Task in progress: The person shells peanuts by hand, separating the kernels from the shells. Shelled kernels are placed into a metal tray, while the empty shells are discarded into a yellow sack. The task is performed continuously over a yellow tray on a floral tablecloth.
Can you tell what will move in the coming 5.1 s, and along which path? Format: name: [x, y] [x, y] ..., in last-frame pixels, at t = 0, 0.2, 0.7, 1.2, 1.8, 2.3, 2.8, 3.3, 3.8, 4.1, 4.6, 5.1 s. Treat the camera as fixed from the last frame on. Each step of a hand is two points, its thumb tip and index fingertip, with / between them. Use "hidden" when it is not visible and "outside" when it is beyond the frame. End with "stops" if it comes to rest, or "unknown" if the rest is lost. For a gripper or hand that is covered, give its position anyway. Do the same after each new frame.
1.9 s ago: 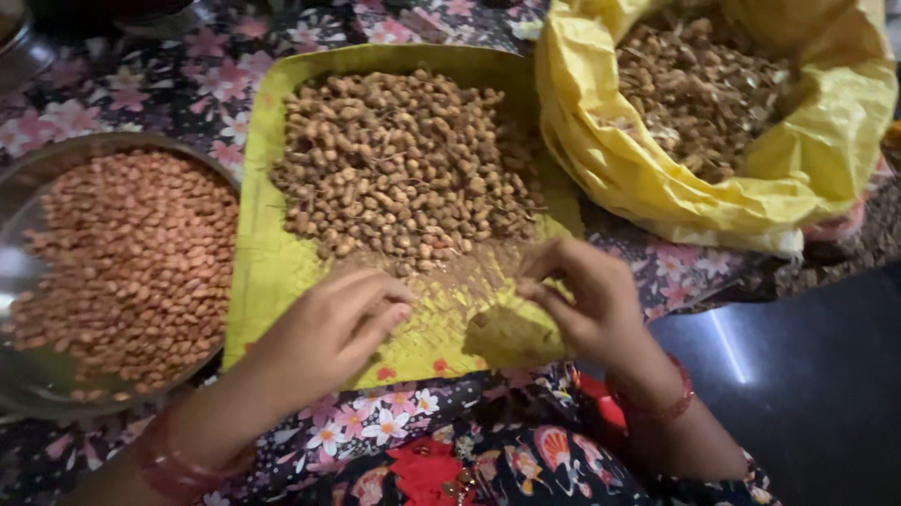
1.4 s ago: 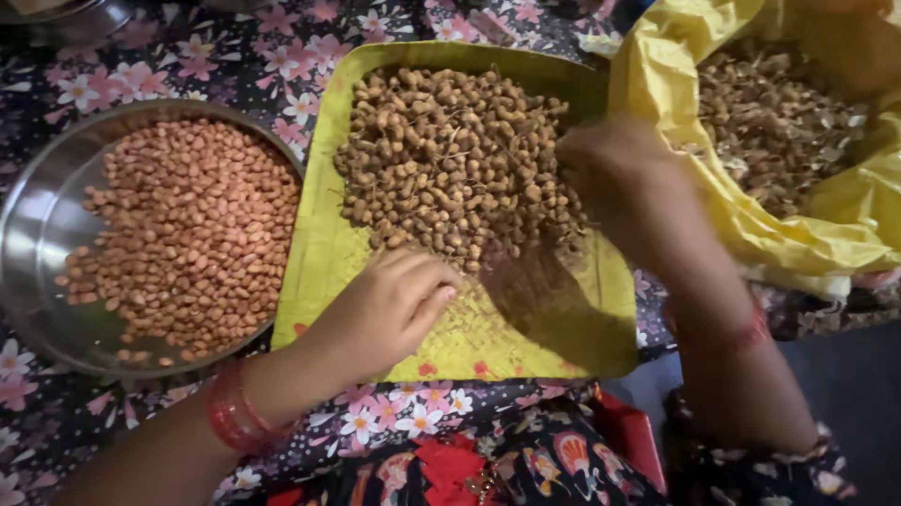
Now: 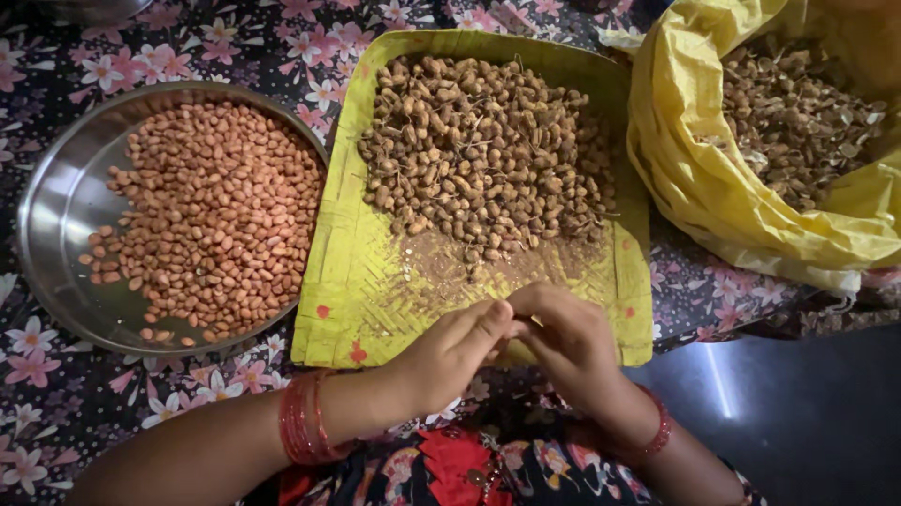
peanut pod: hidden hidden [518, 323] [503, 305] [483, 308] hidden hidden hidden hidden hidden hidden hidden
left hand: [503, 304]/[521, 330] [507, 306]/[510, 334] [509, 316]/[515, 334] [497, 309]/[520, 310] [481, 301]/[502, 290] [482, 303]/[511, 288] [467, 315]/[499, 294] [232, 172]/[255, 138] [309, 212]/[314, 188] [374, 263]/[380, 241] [418, 275]/[418, 251] [465, 302]/[469, 284]
right hand: [509, 329]/[507, 313] [510, 328]/[514, 310] [515, 323]/[517, 316] [517, 307]/[517, 299] [493, 338]/[490, 320] [482, 329]/[484, 307] [543, 280]/[541, 275] [695, 76]/[699, 41] outside [432, 118]/[419, 107] [467, 220]/[460, 202] [516, 320]/[530, 302]

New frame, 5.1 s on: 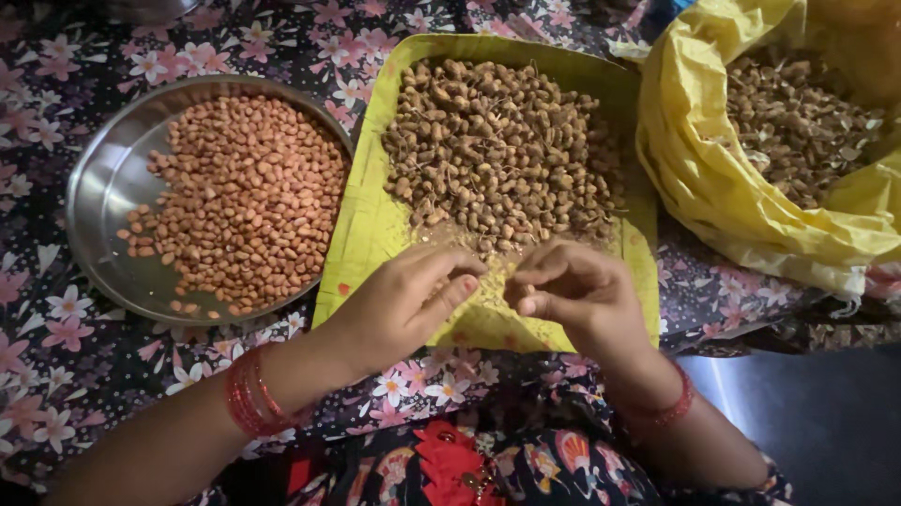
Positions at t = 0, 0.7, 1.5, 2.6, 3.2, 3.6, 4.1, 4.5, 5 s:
left hand: [474, 286]/[479, 271] [499, 298]/[511, 284] [484, 303]/[490, 292] [465, 321]/[490, 296] [468, 308]/[492, 298] [479, 311]/[504, 299] [270, 164]/[231, 150] [428, 244]/[417, 236] [464, 276]/[447, 268]
right hand: [523, 308]/[538, 291] [505, 307]/[505, 295] [527, 289]/[533, 280] [476, 322]/[474, 290] [465, 323]/[475, 285] [538, 269]/[538, 260] [647, 166]/[663, 113] [494, 247]/[477, 232] [476, 268]/[462, 259]

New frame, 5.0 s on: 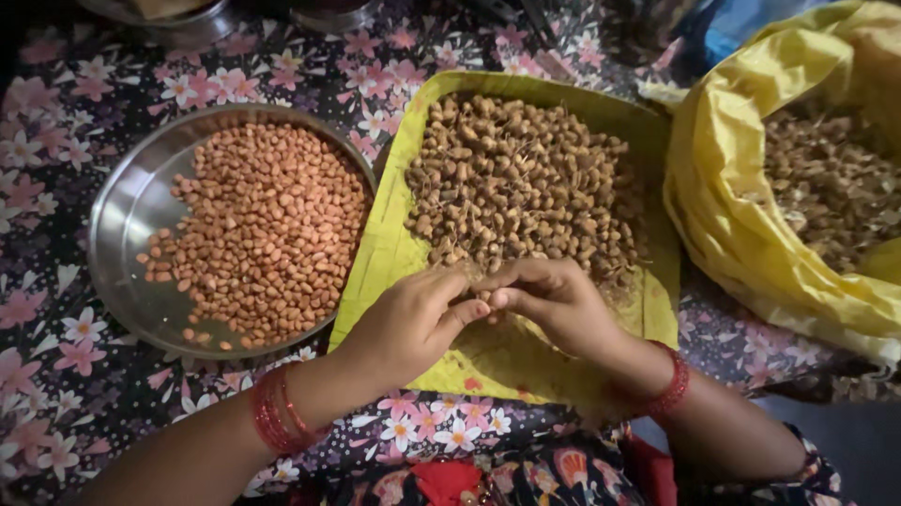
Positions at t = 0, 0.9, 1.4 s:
peanut pod: [484, 297] [493, 315] [500, 321]
left hand: [483, 308]/[466, 298] [500, 324]/[490, 327] [485, 315]/[494, 324]
right hand: [494, 299]/[480, 289] [498, 315]/[495, 322] [506, 305]/[500, 310]

